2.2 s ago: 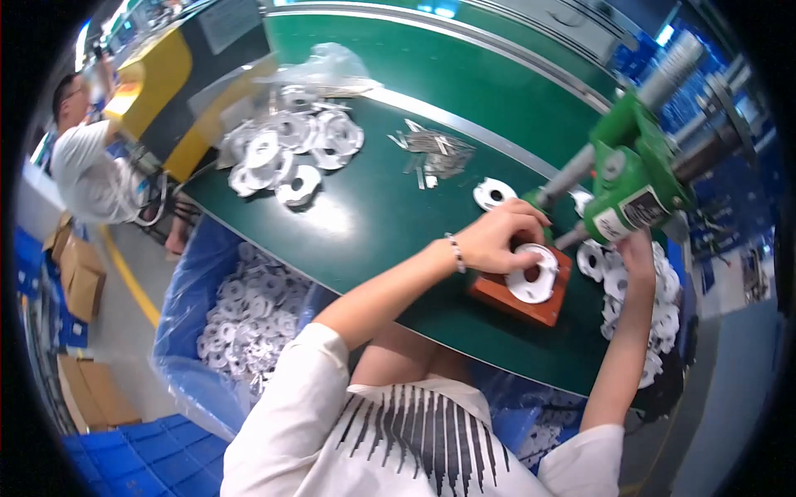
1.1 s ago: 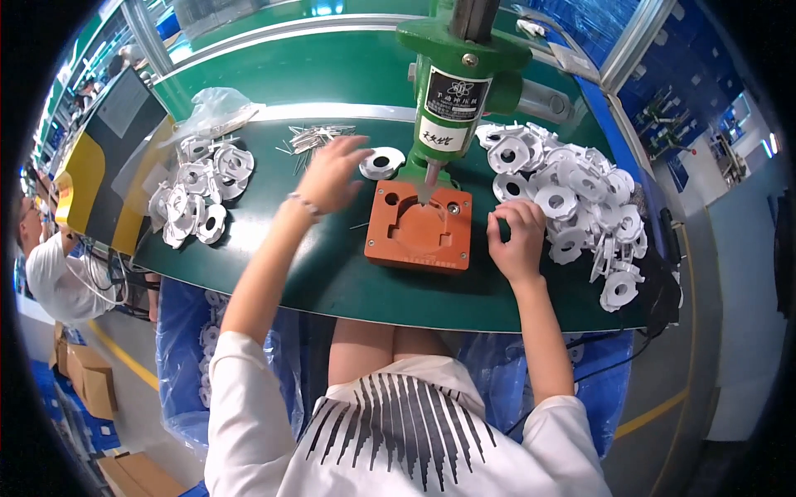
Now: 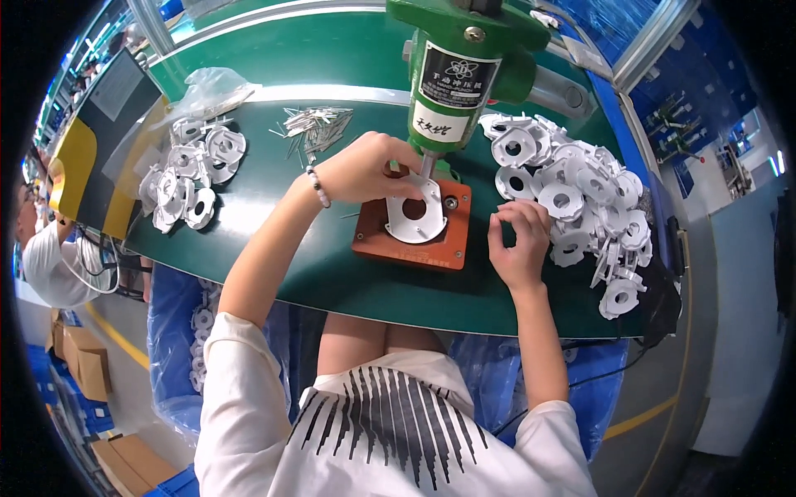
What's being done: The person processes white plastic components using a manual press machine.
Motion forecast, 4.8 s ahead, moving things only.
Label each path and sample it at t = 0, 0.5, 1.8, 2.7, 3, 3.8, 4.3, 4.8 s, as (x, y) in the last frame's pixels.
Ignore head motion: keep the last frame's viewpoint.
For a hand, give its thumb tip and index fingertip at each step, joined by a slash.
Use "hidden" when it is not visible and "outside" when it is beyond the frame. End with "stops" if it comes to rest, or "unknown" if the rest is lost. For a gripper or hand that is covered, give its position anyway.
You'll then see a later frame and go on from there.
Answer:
thin metal pin: (351, 215) (351, 215) (360, 212) (357, 162) (420, 180) (426, 187) (426, 188) hidden
metal press lever with red knob: (560, 94) (560, 94) (560, 94) (560, 94) (560, 94) (560, 94) (560, 94) (590, 45)
left hand: (417, 195)/(419, 178) (418, 205)/(424, 169) (354, 220)/(351, 208) (349, 166)/(351, 156) (416, 175)/(412, 171) (421, 188)/(414, 180) (425, 193)/(422, 178) (407, 172)/(419, 173)

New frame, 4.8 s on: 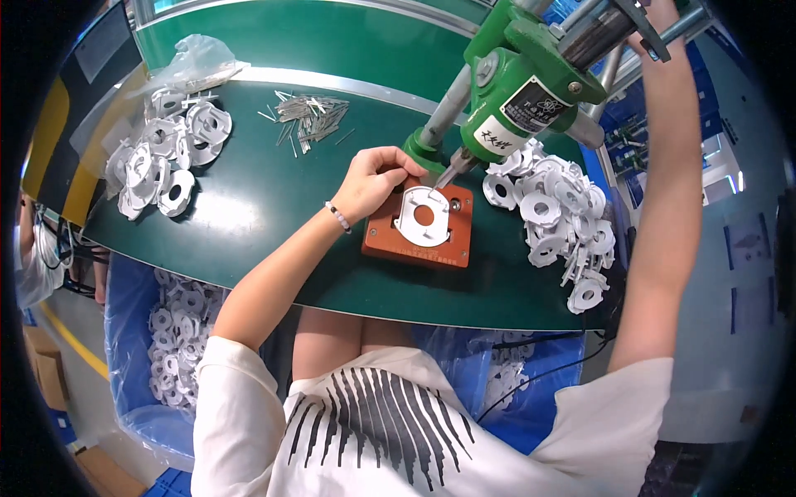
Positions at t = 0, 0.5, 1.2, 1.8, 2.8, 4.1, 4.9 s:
white plastic ring plate: (424, 216) (424, 216) (424, 216) (427, 217) (154, 130) hidden hidden
white plastic ring plate: (540, 209) (540, 209) (540, 209) (540, 209) (540, 209) (433, 207) (470, 210)
metal press lever with red knob: (604, 89) (549, 223) (594, 94) (585, 130) stops
left hand: (406, 172)/(417, 173) (404, 176)/(416, 179) (401, 178)/(411, 181) (422, 216)/(426, 190) (154, 120)/(145, 122) (308, 117)/(317, 91) (351, 148)/(368, 127)
right hand: outside (506, 275)/(510, 295) (575, 22)/(567, 39) (505, 212)/(500, 227) (492, 228)/(503, 210) (432, 228)/(427, 208) (490, 210)/(479, 183)

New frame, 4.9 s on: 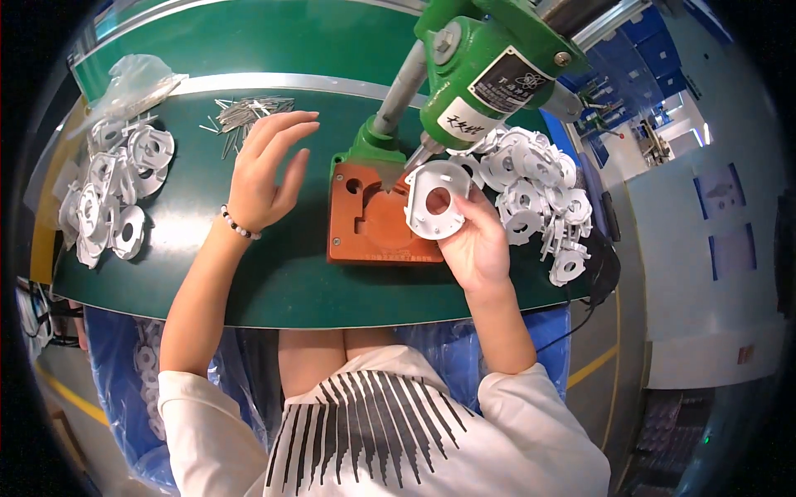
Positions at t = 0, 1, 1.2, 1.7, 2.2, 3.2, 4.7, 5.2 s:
white plastic ring plate: (438, 200) (396, 233) (410, 235) (420, 233) (390, 215) stops
left hand: (299, 150)/(314, 124) (281, 157)/(294, 134) (287, 154)/(302, 132) (295, 144)/(307, 130) (298, 145)/(308, 135) outside unknown
right hand: (460, 197)/(445, 169) (370, 242)/(369, 199) (374, 215)/(390, 169) (396, 265)/(424, 225) (373, 255)/(393, 218) (436, 272)/(440, 230) unknown

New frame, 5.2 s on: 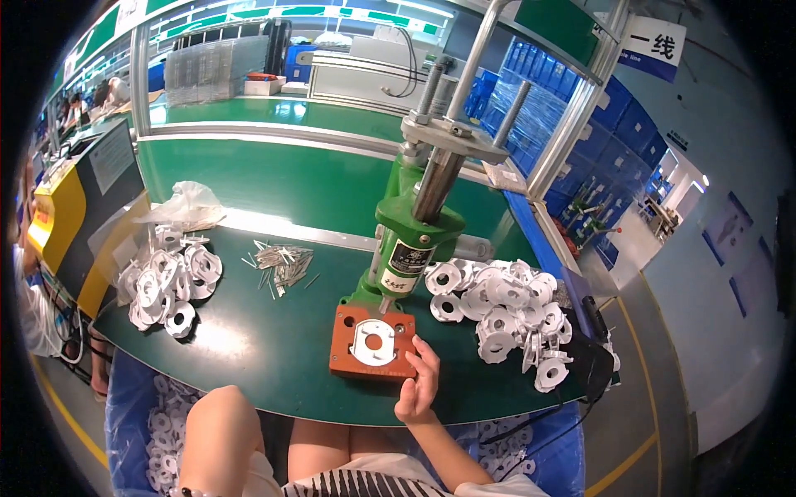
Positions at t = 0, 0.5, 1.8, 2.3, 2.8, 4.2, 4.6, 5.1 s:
thin metal pin: (311, 281) (311, 281) hidden hidden hidden hidden hidden (343, 288)
right hand: (408, 380)/(409, 352) (408, 380)/(407, 354) (451, 285)/(468, 259) (495, 78)/(476, 97) unknown

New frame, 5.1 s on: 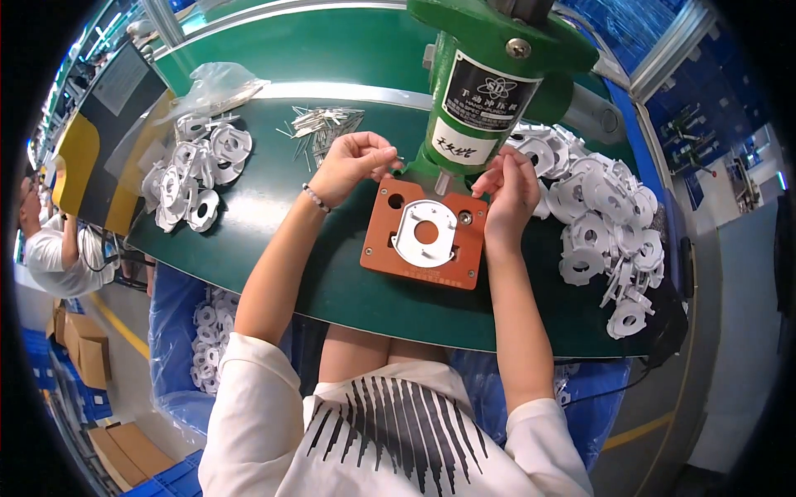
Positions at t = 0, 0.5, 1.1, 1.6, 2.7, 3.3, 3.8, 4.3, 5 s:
thin metal pin: (399, 158) (396, 153) (381, 134) (437, 199) (438, 201) (440, 200) (410, 164) (411, 166) (440, 196)
left hand: (391, 149)/(391, 153) (384, 152)/(387, 145) (379, 147)/(378, 141) (430, 200)/(424, 196) (433, 205)/(427, 197) (435, 208)/(430, 200) (406, 166)/(404, 157) (417, 177)/(424, 175) (432, 198)/(431, 186)
right hand: (511, 156)/(492, 146) (505, 158)/(493, 148) (509, 153)/(488, 146) (491, 153)/(476, 148) stops

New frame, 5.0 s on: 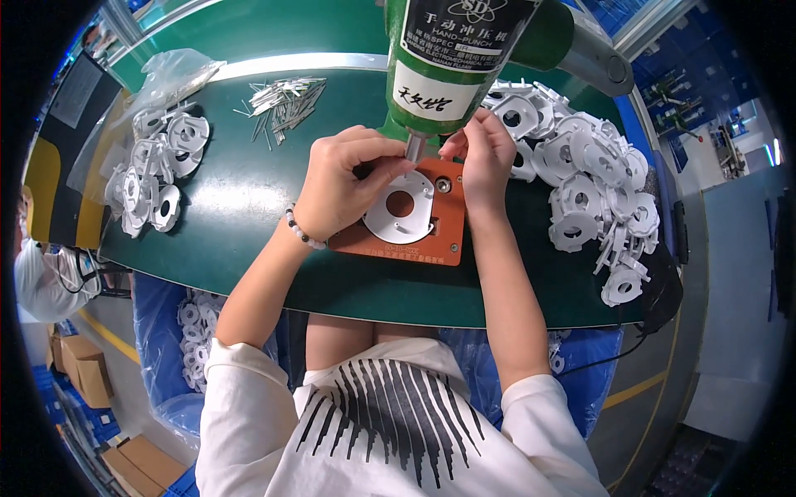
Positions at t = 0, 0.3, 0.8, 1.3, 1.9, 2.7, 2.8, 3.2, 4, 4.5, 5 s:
white plastic ring plate: (399, 205) (399, 205) (399, 205) (399, 205) (399, 205) (325, 115) (207, 94) hidden hidden hidden hidden
white plastic ring plate: (572, 232) (572, 232) (572, 232) (572, 232) (572, 232) (572, 232) (572, 232) (568, 231) (445, 196) (413, 196) (417, 205)
metal press lever with red knob: (598, 60) (598, 60) (598, 60) (641, 82) (741, 173) (655, 92) (643, 85) (597, 60) stops
left hand: (404, 166)/(402, 152) (407, 172)/(403, 162) (406, 159)/(405, 125) (389, 148)/(409, 144) (386, 155)/(406, 150) (308, 111)/(308, 84) (217, 99)/(213, 76) (152, 108)/(146, 97) (349, 125)/(364, 113) (369, 170)/(385, 155) (364, 173)/(386, 147)
right hand: (466, 112)/(449, 108) (468, 113)/(450, 109) outside unknown

